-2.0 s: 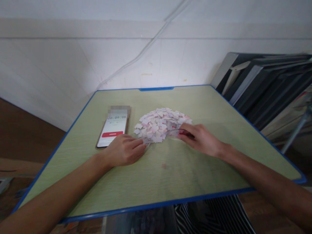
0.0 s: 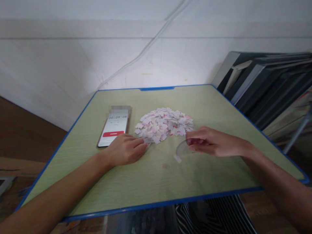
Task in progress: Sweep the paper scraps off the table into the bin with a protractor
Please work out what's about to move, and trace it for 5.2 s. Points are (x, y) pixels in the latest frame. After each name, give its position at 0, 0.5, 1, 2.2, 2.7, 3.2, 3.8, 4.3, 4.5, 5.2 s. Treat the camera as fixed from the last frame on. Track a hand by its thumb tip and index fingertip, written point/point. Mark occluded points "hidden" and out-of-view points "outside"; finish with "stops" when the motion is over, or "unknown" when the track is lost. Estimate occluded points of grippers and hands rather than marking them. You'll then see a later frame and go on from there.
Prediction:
clear plastic protractor: (185, 149) (206, 177) (213, 185) (187, 130) (184, 137) (183, 135) (194, 171) (200, 175) (202, 175) (207, 186)
white paper scrap: (178, 158) (210, 197) hidden hidden hidden hidden hidden hidden hidden hidden
white paper scrap: hidden hidden hidden hidden hidden (190, 186) (191, 188) (204, 195) (204, 195) (210, 202)
right hand: (190, 149)/(196, 152) (206, 175)/(216, 174) (211, 180)/(221, 180) (188, 133)/(193, 137) (187, 135)/(191, 138) (187, 136)/(192, 140) (199, 171)/(206, 171) (203, 173)/(209, 171) (203, 175)/(209, 171) (211, 188)/(218, 181)

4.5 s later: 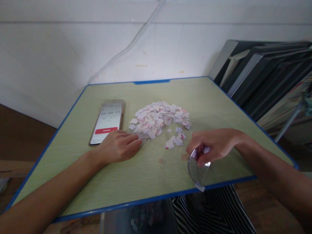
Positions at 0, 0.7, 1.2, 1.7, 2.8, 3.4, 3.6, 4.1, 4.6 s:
clear plastic protractor: (198, 168) (203, 178) (194, 142) (175, 155) (180, 147) (176, 130) (168, 144) (163, 147) (164, 156)
white paper scrap: (200, 187) (206, 193) hidden hidden hidden hidden hidden hidden hidden
brown paper scrap: (184, 157) (184, 157) (184, 157) (177, 161) (171, 163) (163, 175) stops
right hand: (199, 168)/(205, 164) (207, 180)/(214, 173) (194, 142)/(204, 141) (178, 153)/(186, 152) (181, 145)/(190, 147) (176, 133)/(181, 137) (172, 144)/(178, 147) (172, 149)/(172, 152) (173, 159)/(178, 163)

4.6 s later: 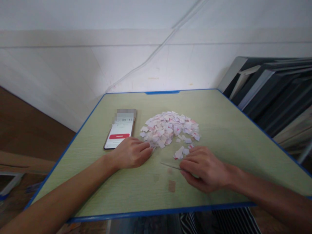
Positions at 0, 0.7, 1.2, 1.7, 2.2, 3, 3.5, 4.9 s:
clear plastic protractor: (173, 166) (175, 185) (165, 189) (166, 167) (157, 191) (149, 180) (131, 203) (200, 126)
brown paper scrap: (172, 186) (171, 183) (163, 181) (163, 182) (152, 207) hidden hidden hidden
small tan paper scrap: (170, 171) hidden hidden hidden hidden (121, 196) hidden hidden
left hand: (152, 150)/(144, 156) (152, 150)/(145, 156) (152, 150)/(145, 156) (152, 150)/(145, 156) (153, 150)/(144, 156) (152, 151)/(145, 155) (150, 151)/(144, 155) (137, 134)/(133, 140)
right hand: (183, 170)/(187, 175) (186, 181)/(190, 185) (178, 183)/(182, 189) (175, 170)/(163, 158) (169, 196)/(153, 181) (162, 184)/(148, 176) (148, 201)/(129, 202) (202, 128)/(207, 129)

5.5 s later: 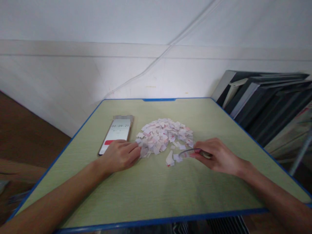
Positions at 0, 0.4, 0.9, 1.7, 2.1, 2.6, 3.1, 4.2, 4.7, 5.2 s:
clear plastic protractor: (189, 153) (194, 152) (193, 152) (190, 154) (191, 160) (196, 161) (198, 160) (189, 161) (191, 170) (193, 174)
small bunch of white paper scraps: (179, 157) (178, 159) (181, 161) (179, 165) (179, 167) (184, 170) (183, 176) (183, 176) (183, 176) (185, 181)
right hand: (191, 156)/(195, 158) (195, 153)/(199, 156) (195, 154)/(197, 155) (193, 156)/(195, 157) (193, 158)/(196, 161) (198, 162)/(202, 163) (199, 162)/(203, 165) (191, 162)/(195, 163) (194, 172)/(199, 174) (195, 174)/(200, 176)

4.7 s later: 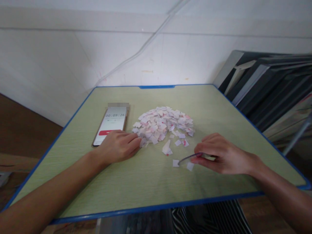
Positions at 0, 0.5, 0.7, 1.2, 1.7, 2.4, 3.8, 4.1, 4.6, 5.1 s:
clear plastic protractor: (191, 159) (193, 163) (193, 159) (190, 161) (195, 168) (187, 165) (199, 151) (196, 144) (202, 150) (191, 152)
small bunch of white paper scraps: (183, 164) (184, 170) (184, 170) (184, 170) (184, 170) (180, 167) (189, 163) (188, 160) (196, 173) (196, 173)
right hand: (194, 160)/(199, 162) (195, 162)/(200, 164) (195, 160)/(201, 162) (192, 160)/(199, 162) (194, 167)/(203, 168) (190, 166)/(198, 166) (202, 151)/(208, 154) (199, 145)/(203, 147) (205, 151)/(212, 154) (194, 153)/(198, 156)

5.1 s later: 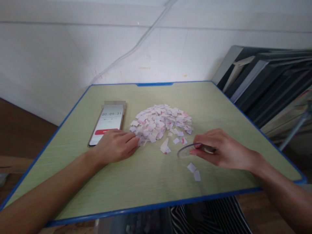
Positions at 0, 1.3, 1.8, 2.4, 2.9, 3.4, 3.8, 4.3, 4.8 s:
clear plastic protractor: (189, 150) (188, 148) (184, 147) (194, 136) (192, 135) (194, 146) (200, 146) (198, 154) (203, 181)
small bunch of white paper scraps: (195, 172) (195, 172) (195, 172) (195, 172) (195, 172) (194, 168) (197, 172) (199, 176) (201, 198)
right hand: (192, 151)/(197, 154) (186, 146)/(189, 145) (185, 146)/(189, 147) (198, 136)/(205, 137) (194, 137)/(199, 137) (195, 143)/(202, 143) (200, 146)/(208, 145) (201, 155)/(214, 155) (208, 186)/(227, 179)

